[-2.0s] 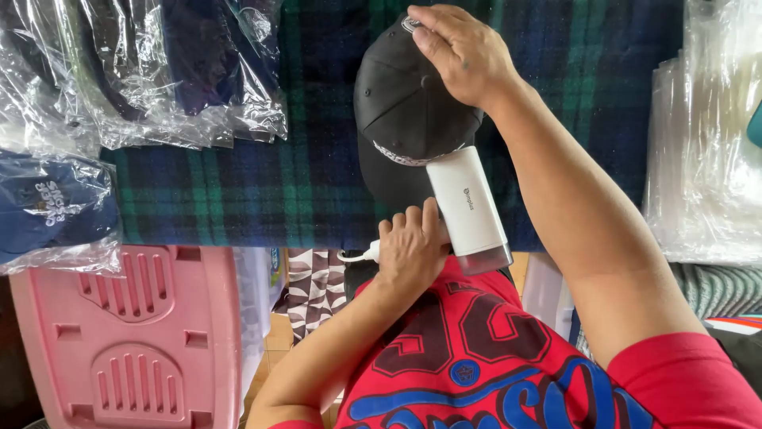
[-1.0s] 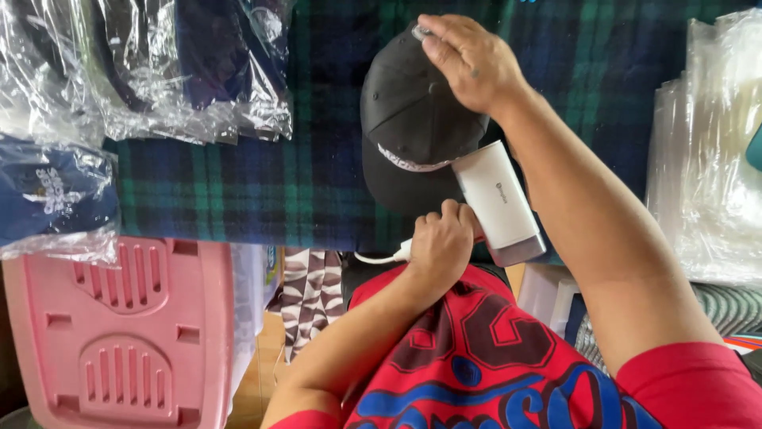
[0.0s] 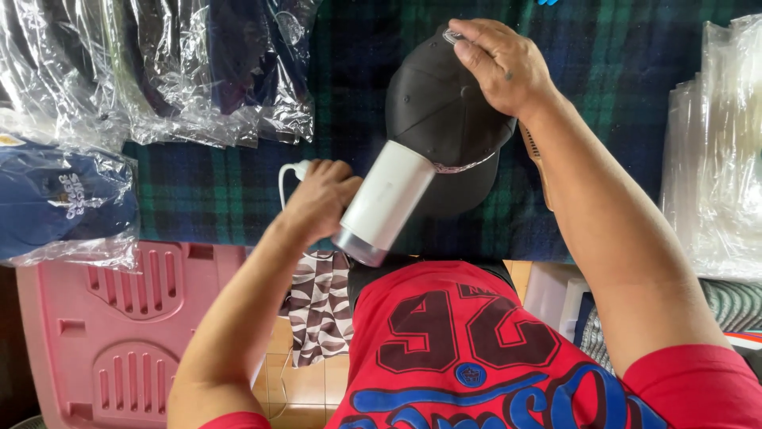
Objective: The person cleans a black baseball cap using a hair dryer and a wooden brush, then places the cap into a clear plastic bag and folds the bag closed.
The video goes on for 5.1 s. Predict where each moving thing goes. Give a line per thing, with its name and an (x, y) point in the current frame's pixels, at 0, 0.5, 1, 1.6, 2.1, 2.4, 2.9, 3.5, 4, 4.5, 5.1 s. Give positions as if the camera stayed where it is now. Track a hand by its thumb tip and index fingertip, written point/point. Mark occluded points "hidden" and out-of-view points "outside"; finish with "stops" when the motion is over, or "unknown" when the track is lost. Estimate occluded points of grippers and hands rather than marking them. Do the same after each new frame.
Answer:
white hair dryer: (381, 203) (502, 221) (470, 218) (528, 193) (375, 195) (305, 151) (524, 207) (536, 193) (425, 200) (445, 206) (531, 188)
left hand: (351, 213)/(361, 192) (472, 248)/(461, 233) (440, 242)/(429, 218) (500, 203)/(484, 200) (361, 211)/(349, 196) (332, 187)/(300, 155) (488, 269)/(474, 219) (398, 185)/(402, 177) (361, 182)/(400, 177) (379, 181)/(399, 180) (395, 182)/(403, 182)
right hand: (461, 46)/(453, 24) (459, 48)/(451, 24) (464, 46)/(457, 21) (440, 49)/(429, 26) (439, 45)/(431, 23) unknown

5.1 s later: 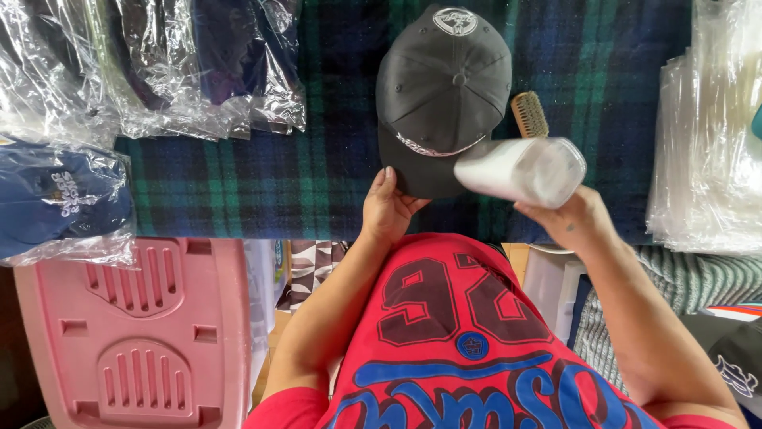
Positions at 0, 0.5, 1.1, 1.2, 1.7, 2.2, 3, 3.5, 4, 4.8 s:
white hair dryer: (524, 170) (373, 168) (489, 182) (532, 161) (593, 144) (563, 20) (596, 102) outside (610, 64) outside
left hand: (389, 170)/(397, 169) (360, 173)/(396, 167) (380, 160)/(394, 165) (379, 159)/(393, 162) (378, 141)/(365, 119) (429, 19)/(435, 18) (399, 118)/(378, 93) (482, 112)/(452, 66) (493, 2)/(485, 27) (462, 28)/(447, 44)
right hand: (520, 206)/(546, 195) (390, 204)/(412, 172) (500, 216)/(525, 202) (531, 192)/(551, 192) (573, 173)/(570, 174) (548, 76)/(559, 59) (580, 140)/(581, 160) (552, 39)/(567, 22) (598, 111)/(594, 129) (517, 29)/(536, 8)

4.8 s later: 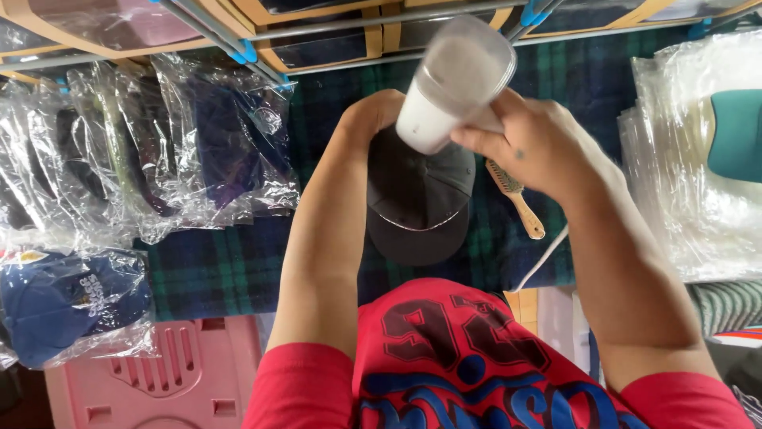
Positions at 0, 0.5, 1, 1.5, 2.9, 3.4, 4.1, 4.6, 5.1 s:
white hair dryer: (457, 86) (462, 88) (507, 71) (540, 164) (547, 175) (528, 158) (227, 126) (422, 125) (466, 111)
left hand: (423, 116)/(414, 126) (381, 141)/(376, 122) (380, 164)/(363, 138) (418, 123)/(416, 103) (439, 109)/(418, 112) (410, 90)/(409, 112) (272, 198)/(257, 148) (405, 171)/(376, 150) (426, 167)/(401, 129)
right hand: (458, 140)/(474, 116) (467, 150)/(480, 118) (507, 90)/(519, 99) (538, 196)/(541, 207) (547, 191)/(536, 202) (537, 166)/(531, 178) (398, 212)/(416, 171) (411, 201)/(475, 138) (412, 206)/(478, 141)

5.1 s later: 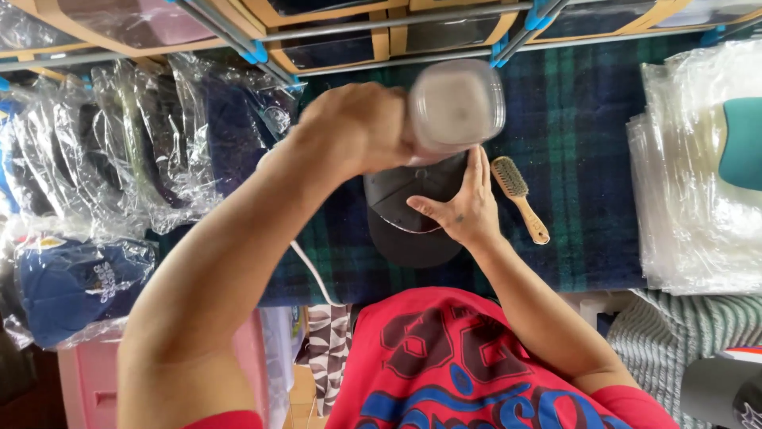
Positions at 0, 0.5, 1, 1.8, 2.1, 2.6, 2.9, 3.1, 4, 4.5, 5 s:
white hair dryer: (455, 110) (363, 131) (307, 142) (321, 108) (327, 141) (324, 147) (318, 144) stops
wooden brush: (520, 199) (520, 199) (520, 199) (520, 199) (520, 199) (520, 199) (520, 199) (520, 199) (465, 150) (495, 193) (496, 176)
left hand: (417, 164)/(395, 127) (351, 186)/(338, 163) (320, 175)/(317, 176) (340, 135)/(327, 134) (340, 154)/(338, 161) (344, 175)/(321, 171) (369, 196)/(374, 182) (374, 204)/(375, 192) (390, 241)/(387, 233) stops
right hand: (409, 205)/(476, 143) (408, 202)/(477, 140) (417, 194)/(475, 130) (428, 191)/(472, 129) (477, 205)/(482, 180) (486, 195)/(484, 177) (483, 172)/(482, 151) (489, 176)/(485, 158) (474, 170)/(473, 146) (493, 212)/(502, 190) (505, 196)/(506, 177)

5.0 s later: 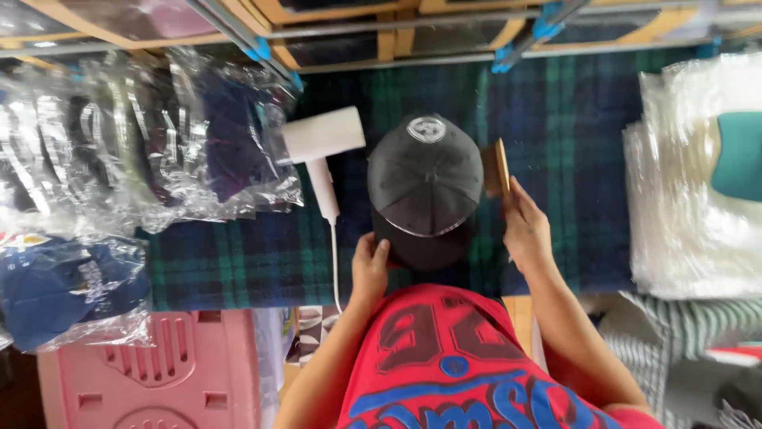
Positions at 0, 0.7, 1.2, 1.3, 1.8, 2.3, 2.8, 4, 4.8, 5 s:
black baseball cap: (425, 188) (425, 188) (425, 188) (425, 188) (425, 188) (425, 188) (425, 188) (438, 177) (428, 134) (428, 134)
wooden brush: (501, 186) (466, 172) (434, 149) (375, 128) (377, 131) (369, 212) (389, 234) (544, 230) stops
left hand: (389, 246)/(385, 238) (432, 247)/(417, 213) (411, 178)/(405, 159) (386, 145)/(373, 129) (371, 143)/(363, 147) (360, 227)/(359, 221) (392, 265)/(396, 258) (382, 174)/(381, 153) (551, 212)/(553, 202) (709, 211)/(741, 197)
right hand: (509, 206)/(511, 187) (473, 211)/(496, 185) (452, 225)/(455, 210) (454, 222)/(455, 210) (455, 216)/(455, 207) (464, 205)/(466, 200) (425, 293)/(432, 253) (503, 152)/(475, 147) (723, 186)/(729, 178) outside

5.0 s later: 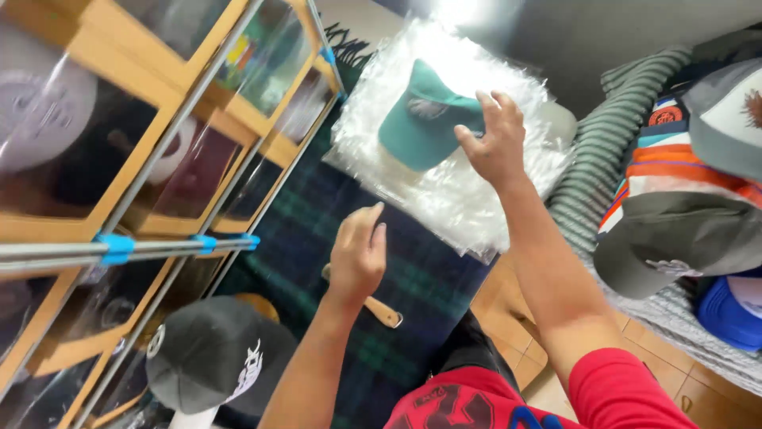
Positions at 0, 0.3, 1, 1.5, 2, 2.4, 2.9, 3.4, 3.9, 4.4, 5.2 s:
wooden brush: (376, 306) (376, 306) (376, 306) (376, 306) (376, 306) (376, 306) (376, 306) (305, 294) (337, 240) (306, 268) (306, 268)
clear plastic bag: hidden hidden (491, 141) (623, 50) (311, 318) (309, 374) (303, 375) (302, 364) (312, 362) (297, 345) (290, 355)
teal baseball cap: (429, 117) (422, 134) (419, 130) (433, 121) (439, 122) stops
left hand: (378, 227)/(379, 206) (417, 135)/(435, 115) (410, 137)/(413, 137) (420, 130)/(441, 107) (282, 351)/(267, 312) outside/(239, 428) outside outside outside outside outside/(273, 427)
right hand: (455, 131)/(472, 99) (451, 145)/(443, 133) (534, 71)/(535, 78) (645, 85)/(643, 94) (276, 393)/(268, 385) (312, 387)/(306, 380) (328, 274)/(338, 257) (304, 259)/(306, 264) (338, 231)/(343, 219) (275, 393)/(258, 366) (270, 328)/(268, 314)

